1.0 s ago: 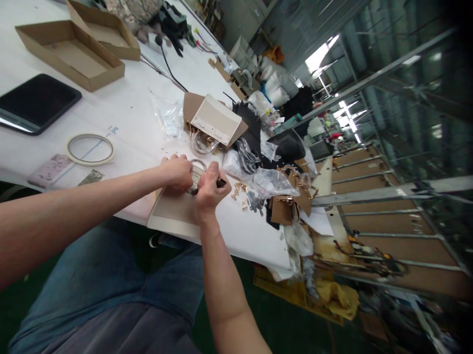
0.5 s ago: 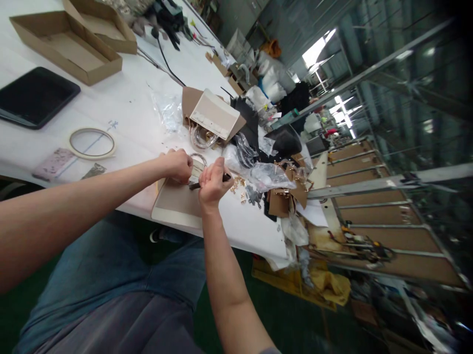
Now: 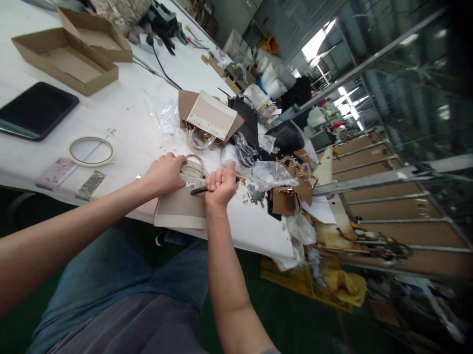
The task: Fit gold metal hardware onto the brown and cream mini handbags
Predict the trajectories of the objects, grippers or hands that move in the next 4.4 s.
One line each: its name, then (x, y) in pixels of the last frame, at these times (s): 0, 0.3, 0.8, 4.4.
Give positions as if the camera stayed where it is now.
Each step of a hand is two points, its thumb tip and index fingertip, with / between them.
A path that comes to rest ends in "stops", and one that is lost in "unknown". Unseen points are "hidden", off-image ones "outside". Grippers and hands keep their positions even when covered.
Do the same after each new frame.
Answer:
brown and cream mini handbag panel: (181, 205) (184, 203) hidden (194, 212)
dark metal hand tool: (211, 187) (221, 192) (235, 202) (213, 181)
left hand: (182, 180)/(185, 162) (186, 180)/(178, 170) unknown
right hand: (234, 160)/(224, 183) (237, 166)/(226, 188) (245, 171)/(232, 190) (225, 139)/(225, 165)

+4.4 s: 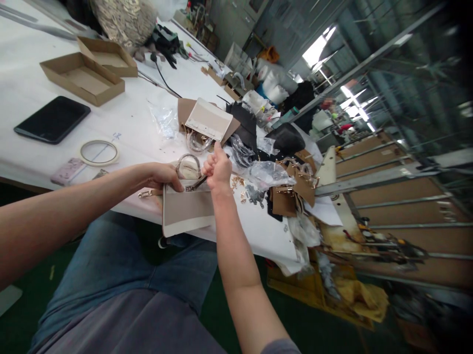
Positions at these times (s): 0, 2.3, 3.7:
brown and cream mini handbag panel: (188, 206) (190, 207) (179, 219)
dark metal hand tool: (205, 177) (232, 192) (254, 211)
left hand: (184, 194)/(188, 189) (186, 194)/(187, 190) (171, 223)/(171, 223)
right hand: (215, 138)/(217, 162) (237, 161)/(235, 184) (194, 246)/(197, 215)

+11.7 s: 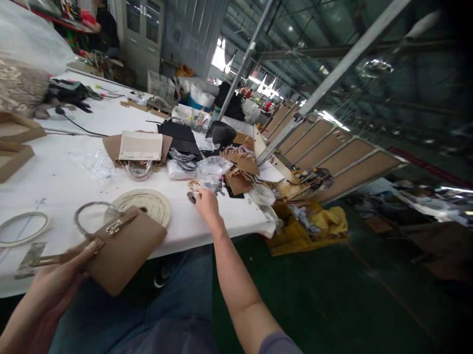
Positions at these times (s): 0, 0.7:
brown and cream mini handbag panel: (124, 250) (123, 260)
left hand: (98, 242)/(99, 237) (105, 249)/(103, 241)

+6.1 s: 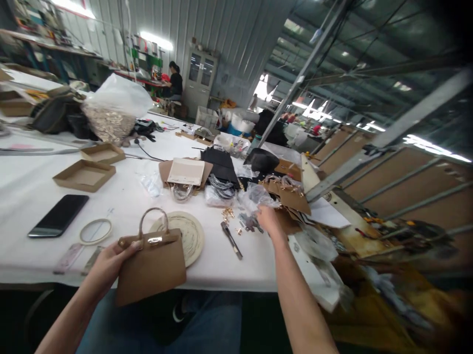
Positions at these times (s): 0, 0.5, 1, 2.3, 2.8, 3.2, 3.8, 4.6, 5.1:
brown and cream mini handbag panel: (152, 267) (157, 267) (159, 262) (160, 263) (160, 265) (161, 264) (160, 265) (162, 267) (166, 262)
clear plastic bag of white packets: (151, 183) (151, 183) (151, 183) (148, 203) (154, 201) (153, 202) (145, 203) (153, 199) (153, 199)
small white hardware packet: hidden hidden hidden hidden hidden hidden hidden (186, 210) (184, 251)
left hand: (141, 244)/(141, 245) (143, 241)/(142, 245) (140, 239)/(139, 244) (137, 244)/(135, 237) (137, 247)/(136, 239) (137, 248)/(137, 238) (138, 248)/(136, 238) (139, 249)/(130, 240) (187, 252)/(184, 254)
right hand: (257, 215)/(253, 214) (170, 201)/(171, 202) (145, 193)/(149, 191) (149, 196)/(152, 194) (164, 189)/(164, 192) (165, 191)/(168, 189) (156, 202)/(151, 202) (190, 204)/(189, 207) (197, 261)/(192, 247)

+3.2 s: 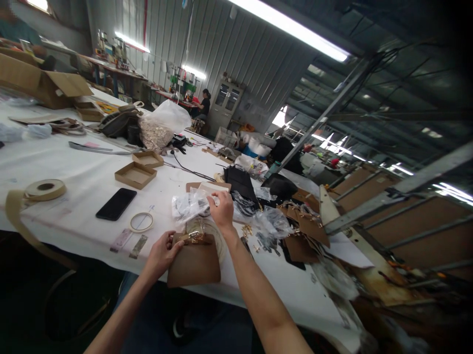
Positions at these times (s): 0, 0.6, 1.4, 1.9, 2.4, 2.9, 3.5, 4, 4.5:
brown and cream mini handbag panel: (194, 261) (194, 261) (194, 263) (204, 258) stops
small white hardware packet: hidden hidden (223, 217) (224, 250) (244, 250) (250, 255) (246, 264) (250, 263) (275, 246)
left hand: (183, 240)/(178, 233) (184, 240)/(178, 233) (185, 242)/(174, 234) (228, 250)/(220, 254) unknown
right hand: (207, 198)/(209, 197) (196, 206)/(191, 205) (227, 212)/(224, 214) (237, 259)/(229, 248) (247, 261)/(243, 250) (256, 261)/(247, 255) (254, 265)/(249, 254) (268, 251)/(256, 253) (285, 233)/(281, 235)

